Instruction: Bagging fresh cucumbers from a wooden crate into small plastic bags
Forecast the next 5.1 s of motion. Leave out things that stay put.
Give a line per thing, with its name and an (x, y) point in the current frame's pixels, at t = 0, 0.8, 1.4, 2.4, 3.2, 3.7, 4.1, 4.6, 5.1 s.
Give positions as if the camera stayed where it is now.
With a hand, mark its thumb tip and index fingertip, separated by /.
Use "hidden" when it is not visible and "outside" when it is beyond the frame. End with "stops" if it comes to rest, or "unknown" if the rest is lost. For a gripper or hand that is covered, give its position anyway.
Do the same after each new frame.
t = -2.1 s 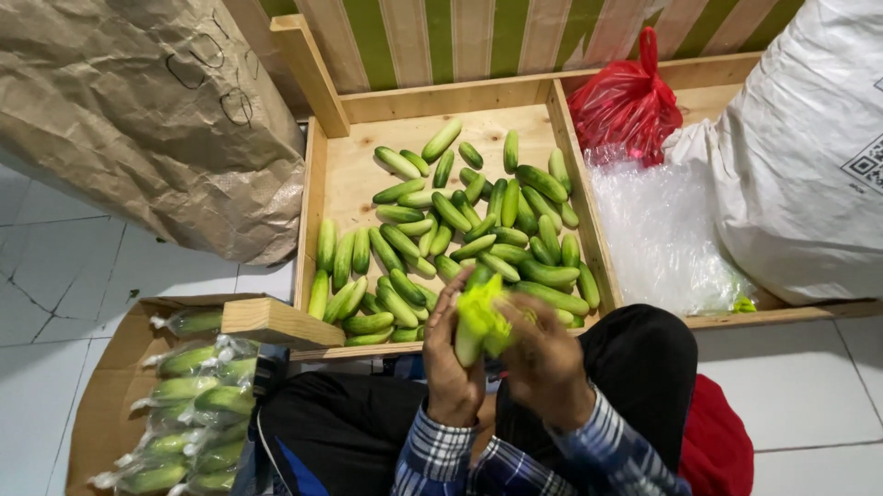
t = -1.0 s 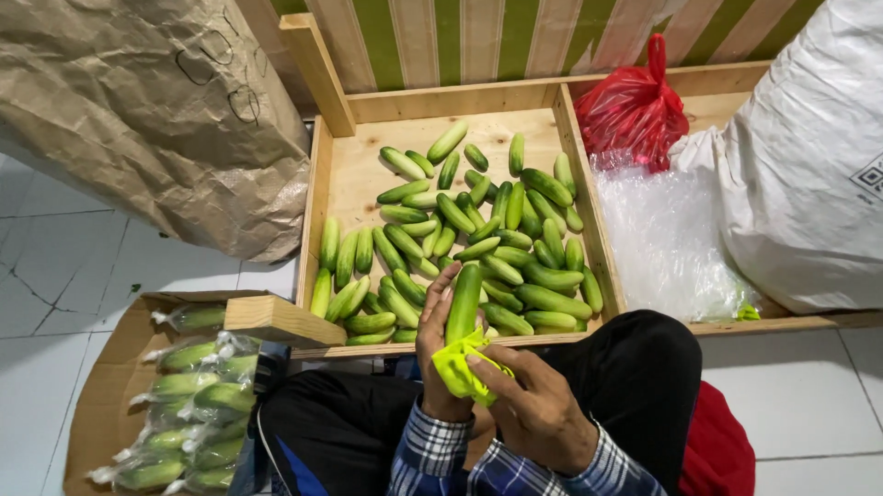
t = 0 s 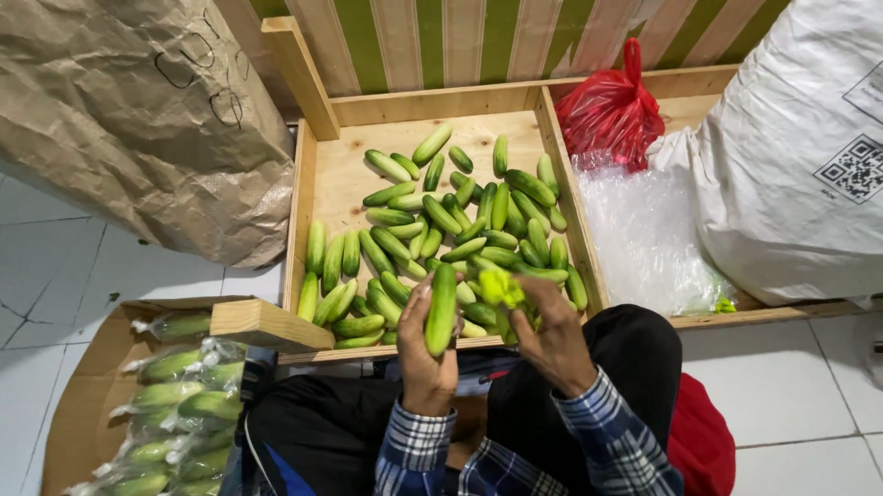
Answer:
green cucumber: (441, 310) (438, 311) (433, 306) (436, 299) (468, 296) (433, 263) (441, 280) (490, 224) (462, 218)
neon yellow-green cloth: (501, 289) (498, 326) (498, 333) stops
small clear plastic bag: hidden hidden hidden (640, 233) (524, 190) (458, 246) (428, 230) (427, 239) (381, 251)
left hand: (427, 291)/(440, 268) (427, 294)/(440, 273) (419, 286)/(432, 272) (424, 280)/(437, 270) (458, 274)/(466, 244) (423, 243)/(437, 230) (430, 241)/(446, 241) (416, 247)/(432, 250) (435, 248)/(433, 257)
right hand: (512, 309)/(512, 279) (486, 349)/(492, 310) (549, 281)/(547, 277) (649, 238)/(650, 239) (551, 210)/(540, 197) (476, 243)/(475, 203) (451, 274)/(426, 252) (481, 248)/(474, 212) (449, 252)/(453, 237)

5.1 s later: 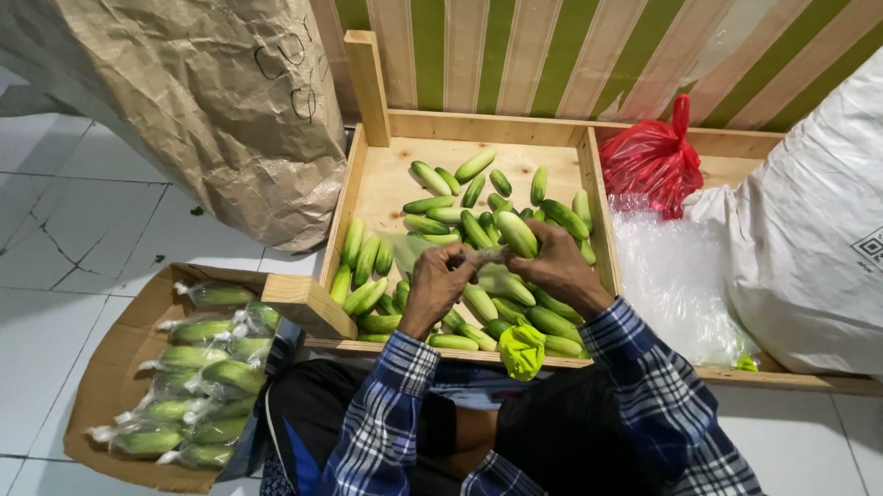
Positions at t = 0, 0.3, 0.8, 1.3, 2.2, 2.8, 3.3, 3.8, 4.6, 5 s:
green cucumber: (516, 233) (520, 225) (535, 231) (517, 245) (512, 264) (507, 263) (499, 271) (495, 290) (498, 288) (494, 279)
small clear plastic bag: (435, 252) (459, 250) (484, 270) (477, 251) (483, 267) (442, 275) (495, 272) (496, 282) (502, 278) (498, 271)
left hand: (485, 257)/(481, 265) (490, 244)/(471, 250) (477, 265)/(477, 263) (470, 269)/(476, 230) (482, 258)/(486, 242) (484, 248)/(491, 241) (479, 240)/(486, 234) (465, 262)/(475, 248) (495, 253)/(494, 259) (488, 243)/(488, 256)
right hand: (499, 262)/(504, 249) (492, 250)/(502, 238) (506, 262)/(511, 242) (508, 268)/(506, 232) (517, 278)/(503, 251) (508, 284)/(506, 249) (508, 282)/(491, 254) (520, 275)/(524, 273) (530, 267)/(540, 213) (519, 260)/(520, 225)

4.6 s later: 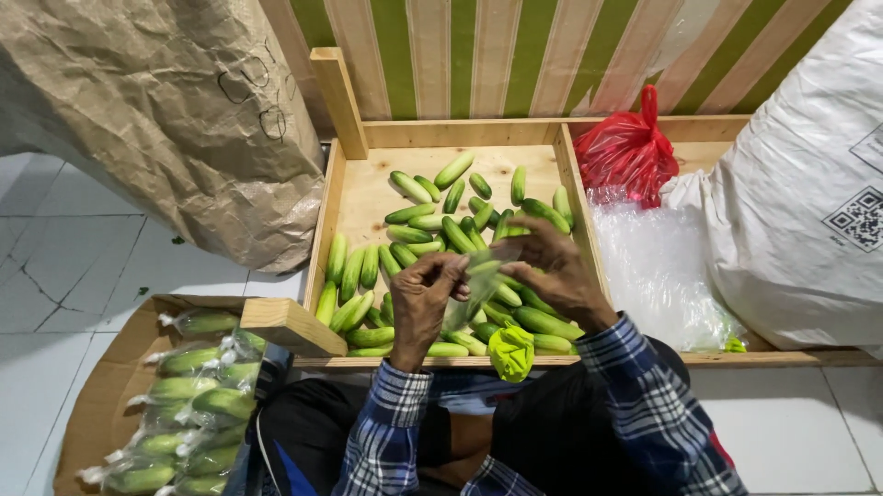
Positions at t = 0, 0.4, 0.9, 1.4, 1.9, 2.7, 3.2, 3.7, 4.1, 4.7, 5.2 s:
green cucumber: (473, 292) (468, 284) (480, 287) (478, 286) (469, 281) (470, 298) (475, 317) (476, 304) (471, 297) (480, 301) (479, 316)
small clear plastic bag: (476, 282) (471, 276) (478, 277) (476, 279) (469, 274) (468, 290) (472, 302) (476, 296) (471, 292) (480, 295) (477, 306)
left hand: (466, 258)/(466, 265) (457, 250)/(459, 262) (464, 263)/(451, 245) (480, 262)/(471, 253) (461, 246)/(461, 250) (476, 248)/(474, 253) (479, 254)/(485, 250) (484, 249)/(480, 246) (491, 263)/(482, 251) (488, 252)/(482, 246) (491, 258)/(484, 251)
right hand: (503, 268)/(508, 214) (492, 263)/(489, 228) (496, 247)/(492, 241) (481, 258)/(480, 247) (474, 259)/(477, 240) (476, 270)/(479, 255) (477, 265)/(481, 252) (487, 262)/(488, 255) (482, 260)/(484, 244) (492, 260)/(494, 257) (491, 261)/(493, 251)

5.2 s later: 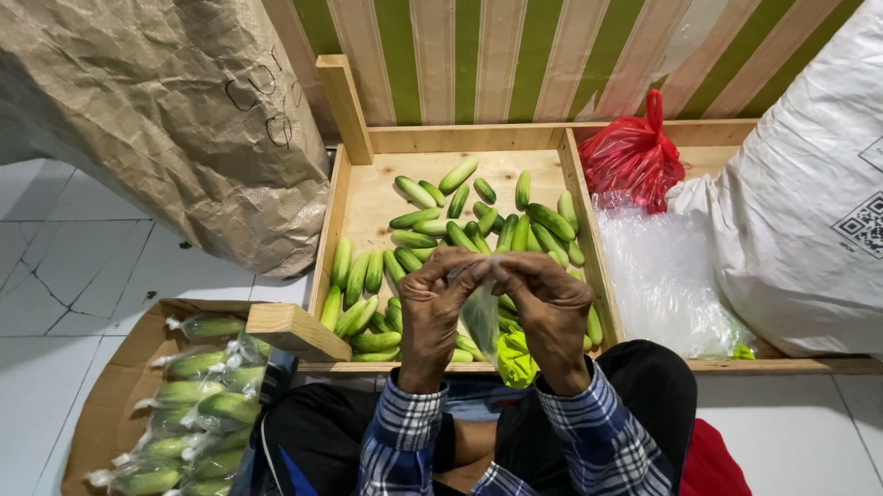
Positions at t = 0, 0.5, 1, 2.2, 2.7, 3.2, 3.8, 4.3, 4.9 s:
green cucumber: (481, 322) (487, 308) (485, 318) (493, 318) (484, 327) (484, 326) (476, 354) (471, 290) (449, 280)
small clear plastic bag: (480, 313) (489, 298) (486, 310) (494, 308) (485, 315) (485, 317) (478, 342) (475, 281) (455, 282)
left hand: (494, 265)/(487, 258) (495, 262)/(491, 254) (495, 273)/(493, 263) (497, 271)/(493, 263) (498, 276)/(482, 255) (493, 290)/(489, 282) (494, 293)/(495, 291) (455, 276)/(487, 290) (465, 276)/(472, 265)
right hand: (494, 268)/(496, 258) (498, 267)/(494, 260) (496, 273)/(502, 259) (502, 269)/(502, 264) (503, 270)/(499, 265) (496, 284)/(499, 270) (486, 306)/(484, 288) (477, 263)/(478, 250) (497, 304)/(494, 299)

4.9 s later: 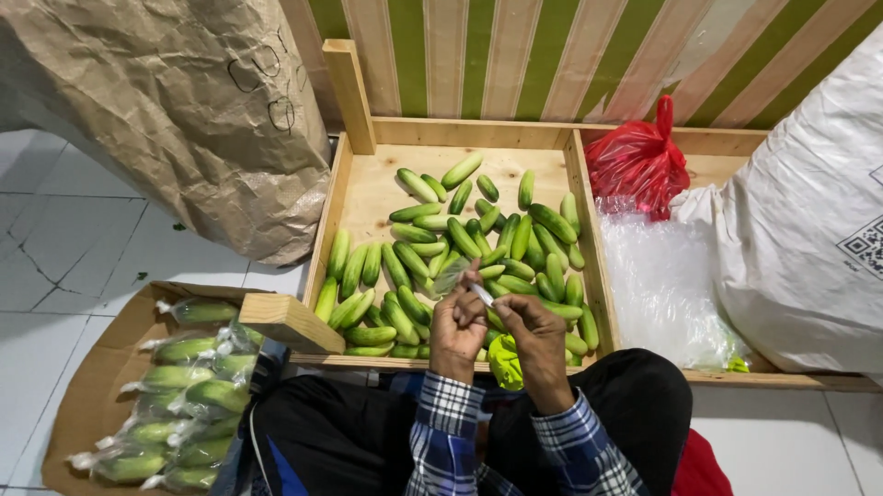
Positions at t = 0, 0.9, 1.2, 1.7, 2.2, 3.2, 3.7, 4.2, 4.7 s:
green cucumber: (451, 277) (446, 269) (456, 334) (481, 331) (477, 330) (475, 323) (469, 324) (466, 326) (461, 319)
small clear plastic bag: (457, 280) (444, 275) (458, 325) (477, 321) (473, 322) (474, 317) (468, 314) (465, 316) (460, 311)
left hand: (467, 274)/(474, 263) (449, 300)/(449, 309) (455, 299)/(456, 292) (454, 290)/(453, 282) (450, 287)/(449, 287) (458, 294)/(463, 288) (460, 284)/(458, 282) (448, 284)/(452, 284) (439, 279)/(444, 278)
right hand: (499, 304)/(496, 300) (469, 325)/(466, 319) (472, 292)/(466, 290) (465, 277)/(466, 266) (448, 299)/(449, 276) (473, 293)/(466, 290) (456, 302)/(460, 283) (459, 302)/(470, 285) (456, 304)/(464, 270)

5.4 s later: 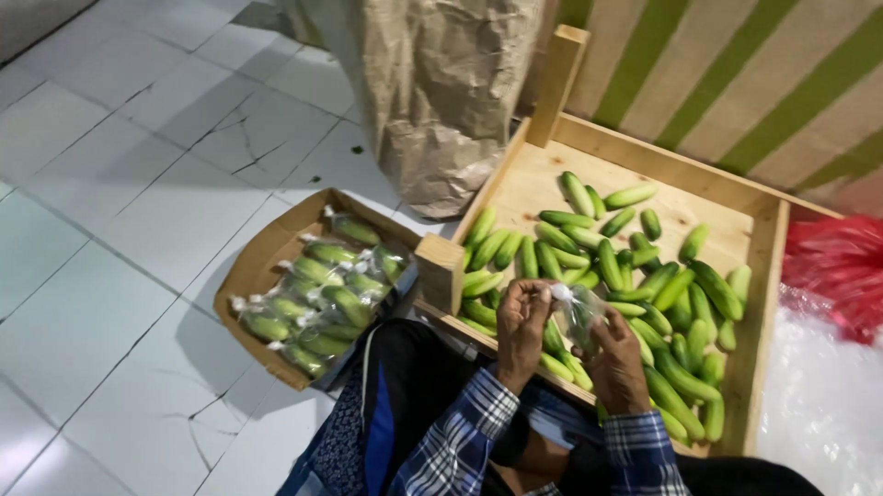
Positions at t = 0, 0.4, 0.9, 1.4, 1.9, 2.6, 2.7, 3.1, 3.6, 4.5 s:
green cucumber: (585, 324) (535, 310) (413, 300) (309, 287) stops
small clear plastic bag: (581, 316) (533, 305) (409, 298) (304, 286) (301, 291) (298, 288) (294, 287) (302, 284) stops
left hand: (548, 287)/(547, 288) (511, 300)/(494, 288) (376, 291)/(358, 285) (279, 276)/(260, 280) (270, 297)/(259, 295) (286, 300)/(280, 286) (290, 304)/(282, 289) (318, 308)/(321, 301) (416, 329)/(419, 322) (602, 330)/(606, 326)
right hand: (593, 319)/(593, 302) (552, 312)/(556, 291) (430, 326)/(438, 284) (330, 306)/(337, 272) (331, 326)/(323, 292) (333, 343)/(316, 304) (328, 339)/(316, 300) (336, 336)/(324, 310) (441, 324)/(433, 310) (670, 325)/(669, 316)

